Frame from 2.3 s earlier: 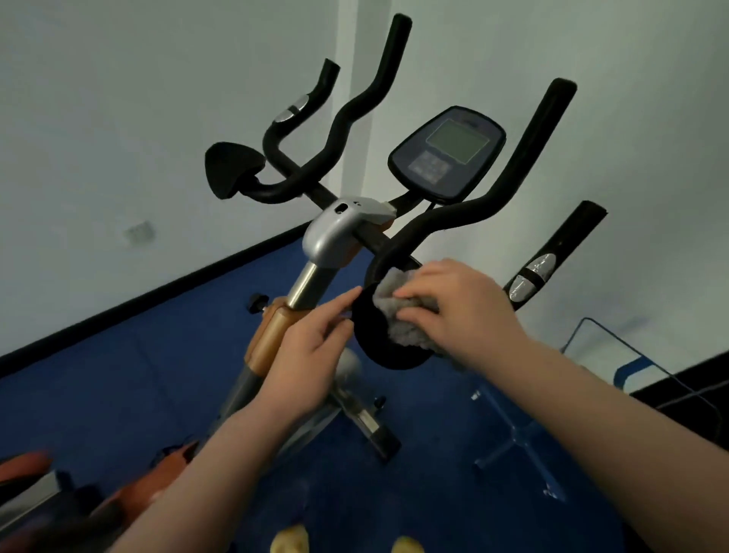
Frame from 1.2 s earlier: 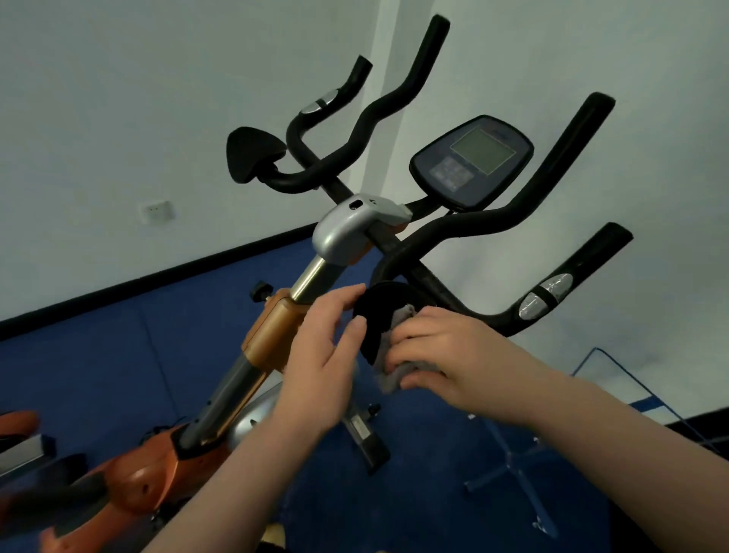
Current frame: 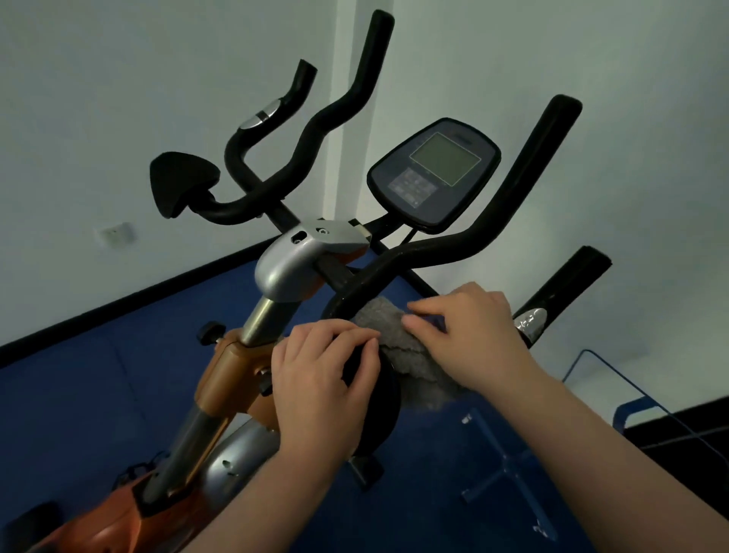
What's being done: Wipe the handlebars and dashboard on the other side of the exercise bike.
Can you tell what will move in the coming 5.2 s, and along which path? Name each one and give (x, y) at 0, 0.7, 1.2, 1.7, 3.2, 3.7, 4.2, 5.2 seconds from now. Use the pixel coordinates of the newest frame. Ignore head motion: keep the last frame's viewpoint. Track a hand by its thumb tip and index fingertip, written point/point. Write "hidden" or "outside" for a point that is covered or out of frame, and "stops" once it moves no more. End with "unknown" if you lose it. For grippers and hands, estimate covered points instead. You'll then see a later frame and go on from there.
gray towel: (408, 353) (402, 352) (472, 361) (527, 325) (510, 330) (435, 380) (403, 338) (412, 341)
left hand: (372, 338)/(376, 333) (372, 342)/(378, 334) (447, 329)/(458, 318) (452, 340)/(462, 340) (479, 378)/(467, 361) (391, 358)/(401, 354) (374, 347)/(384, 340) (373, 348)/(381, 337)
right hand: (395, 311)/(394, 301) (414, 360)/(410, 320) (464, 370)/(458, 354) (543, 302)/(531, 290) (513, 335)/(500, 318) (439, 386)/(432, 346) (399, 349)/(394, 320) (403, 342)/(399, 327)

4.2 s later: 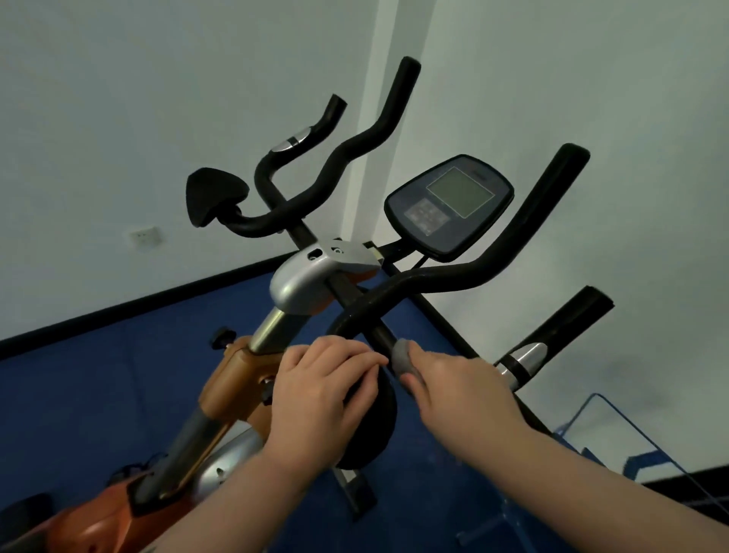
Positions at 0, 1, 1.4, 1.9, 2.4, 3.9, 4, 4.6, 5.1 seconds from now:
gray towel: (404, 359) (413, 363) (421, 373) (480, 381) (430, 368) (438, 277) (423, 277) (457, 285) (451, 304)
left hand: (375, 364)/(386, 358) (374, 365)/(383, 356) (373, 362)/(382, 353) (371, 368)/(382, 357) (334, 368)/(325, 342) (378, 284)/(390, 282) (388, 283)/(398, 277) (382, 295)/(394, 280) (377, 303)/(393, 281)
right hand: (400, 369)/(398, 341) (404, 362)/(402, 348) (386, 341)/(401, 363) (499, 386)/(480, 368) (413, 331)/(408, 317) (438, 276)/(422, 265) (430, 288)/(415, 275) (451, 261)/(453, 238) (465, 290)/(482, 285)

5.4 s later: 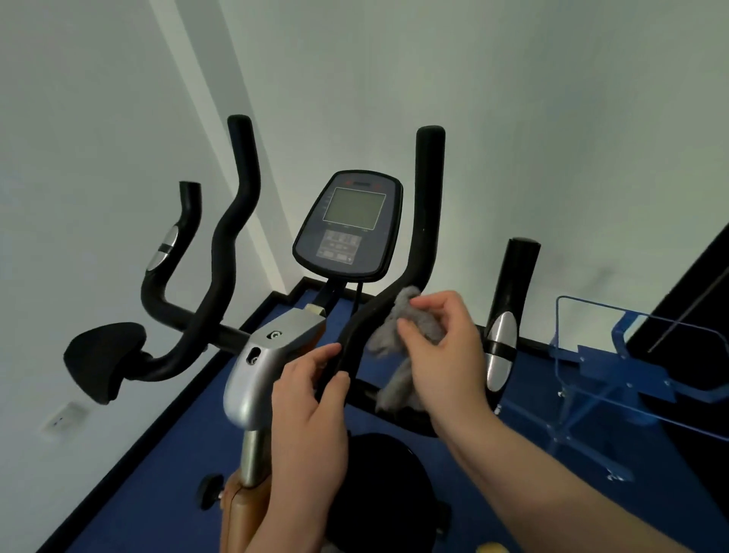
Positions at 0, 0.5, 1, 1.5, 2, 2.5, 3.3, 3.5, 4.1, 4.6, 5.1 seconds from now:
gray towel: (406, 340) (417, 318) (422, 305) (450, 221) (454, 144) (442, 249) (462, 132) (445, 171) (436, 279) (367, 349) (365, 381)
left hand: (343, 372)/(346, 341) (344, 371)/(347, 343) (365, 357)/(354, 321) (386, 303)/(382, 288) (385, 303)/(382, 288) (387, 303)/(383, 287) (384, 302)/(380, 286) (382, 303)/(379, 286) (350, 328)/(348, 317) (294, 398)/(314, 387) (293, 412)/(317, 409)
right hand: (398, 319)/(405, 309) (424, 278)/(442, 274) (405, 281)/(407, 276) (425, 219)/(418, 213) (424, 123)/(412, 117) (440, 218)/(432, 225) (423, 113)/(410, 120) (420, 152)/(403, 171) (417, 264)/(407, 254) (351, 356)/(336, 338) (323, 369)/(303, 367)

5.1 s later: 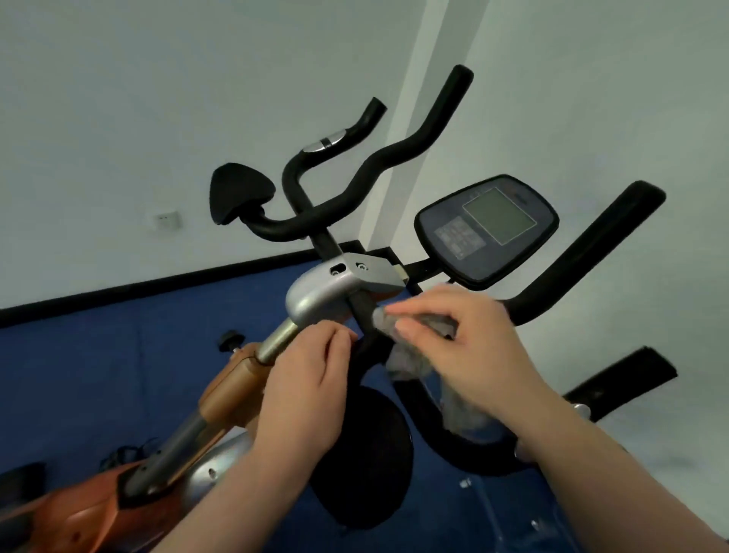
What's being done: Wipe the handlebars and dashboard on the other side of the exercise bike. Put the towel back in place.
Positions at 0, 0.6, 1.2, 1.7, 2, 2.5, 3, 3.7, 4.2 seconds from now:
gray towel: (421, 353) (368, 299) (397, 308) (359, 296) (471, 280) outside outside outside outside
left hand: (345, 330)/(363, 344) (351, 340)/(365, 346) (351, 342)/(364, 346) (359, 347)/(366, 349) (396, 295)/(399, 301) outside outside (703, 535)/(693, 531) (677, 512)/(670, 511)
right hand: (395, 317)/(381, 303) (353, 306)/(347, 298) (366, 307)/(379, 309) (354, 288)/(360, 285) (450, 264)/(457, 247) outside outside outside outside

